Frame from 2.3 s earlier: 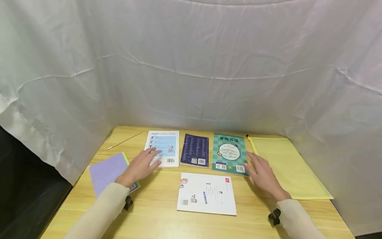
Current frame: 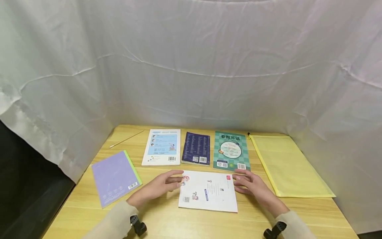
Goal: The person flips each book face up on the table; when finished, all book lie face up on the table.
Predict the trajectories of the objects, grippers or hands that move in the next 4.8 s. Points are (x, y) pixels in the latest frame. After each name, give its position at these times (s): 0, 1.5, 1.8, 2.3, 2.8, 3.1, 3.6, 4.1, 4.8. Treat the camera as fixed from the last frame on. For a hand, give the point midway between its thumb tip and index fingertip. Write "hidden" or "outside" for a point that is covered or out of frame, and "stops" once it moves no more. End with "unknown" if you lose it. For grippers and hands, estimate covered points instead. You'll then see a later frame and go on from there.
white storybook with cartoon figures: (208, 191) (206, 183) (206, 184) (206, 182) (206, 180) (207, 178) (209, 175) stops
left hand: (183, 177) (183, 180) (182, 179) (180, 178) (179, 169) (179, 169) (180, 168) (180, 167) (179, 164)

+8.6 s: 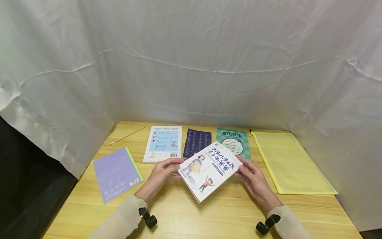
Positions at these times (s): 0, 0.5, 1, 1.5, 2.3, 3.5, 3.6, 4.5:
white storybook with cartoon figures: (209, 171) (208, 170) (209, 171) (208, 175) (208, 184) (205, 188) stops
left hand: (183, 163) (179, 161) (180, 162) (182, 166) (184, 174) (181, 173) (180, 172) (202, 149)
right hand: (239, 161) (236, 163) (234, 167) (235, 170) (233, 177) (233, 178) (235, 176) (254, 155)

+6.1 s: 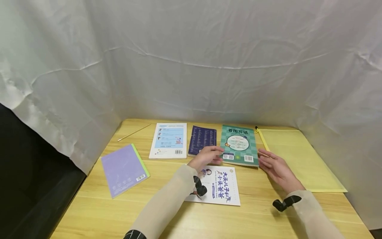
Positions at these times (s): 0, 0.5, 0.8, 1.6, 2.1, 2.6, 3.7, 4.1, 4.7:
green checkered book: (239, 145) (241, 144) (241, 144) (242, 148) (240, 149) (239, 152) (223, 159) (220, 158) (221, 155)
left hand: (224, 151) (223, 149) (223, 148) (222, 150) (219, 152) (213, 152) (193, 147) (189, 148) (187, 148)
right hand: (260, 152) (257, 150) (259, 149) (258, 153) (259, 153) (261, 152) (256, 159) (254, 158) (256, 155)

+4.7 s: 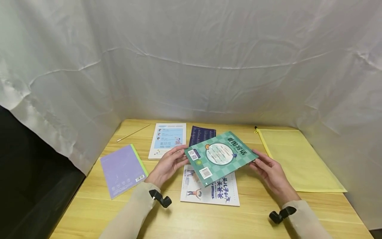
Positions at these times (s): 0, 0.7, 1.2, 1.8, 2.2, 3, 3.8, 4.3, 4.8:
green checkered book: (220, 156) (220, 154) (222, 155) (222, 153) (223, 149) (223, 147) (224, 147) (225, 144) (223, 150)
left hand: (186, 149) (186, 145) (188, 146) (189, 142) stops
right hand: (255, 155) (258, 152) (258, 151) (259, 150) (260, 151) (259, 150) (260, 148) (264, 145) (260, 147)

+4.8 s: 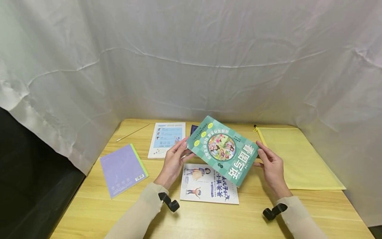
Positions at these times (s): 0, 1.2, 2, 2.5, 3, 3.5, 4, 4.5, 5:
green checkered book: (222, 149) (221, 155) (221, 155) (221, 156) (220, 159) (218, 159) (222, 160) (228, 161) (230, 160)
left hand: (188, 140) (190, 146) (191, 147) (191, 148) (188, 147) (189, 149) (192, 154) (201, 158) (206, 162)
right hand: (259, 146) (256, 149) (254, 151) (251, 152) (249, 154) (250, 153) (255, 149) stops

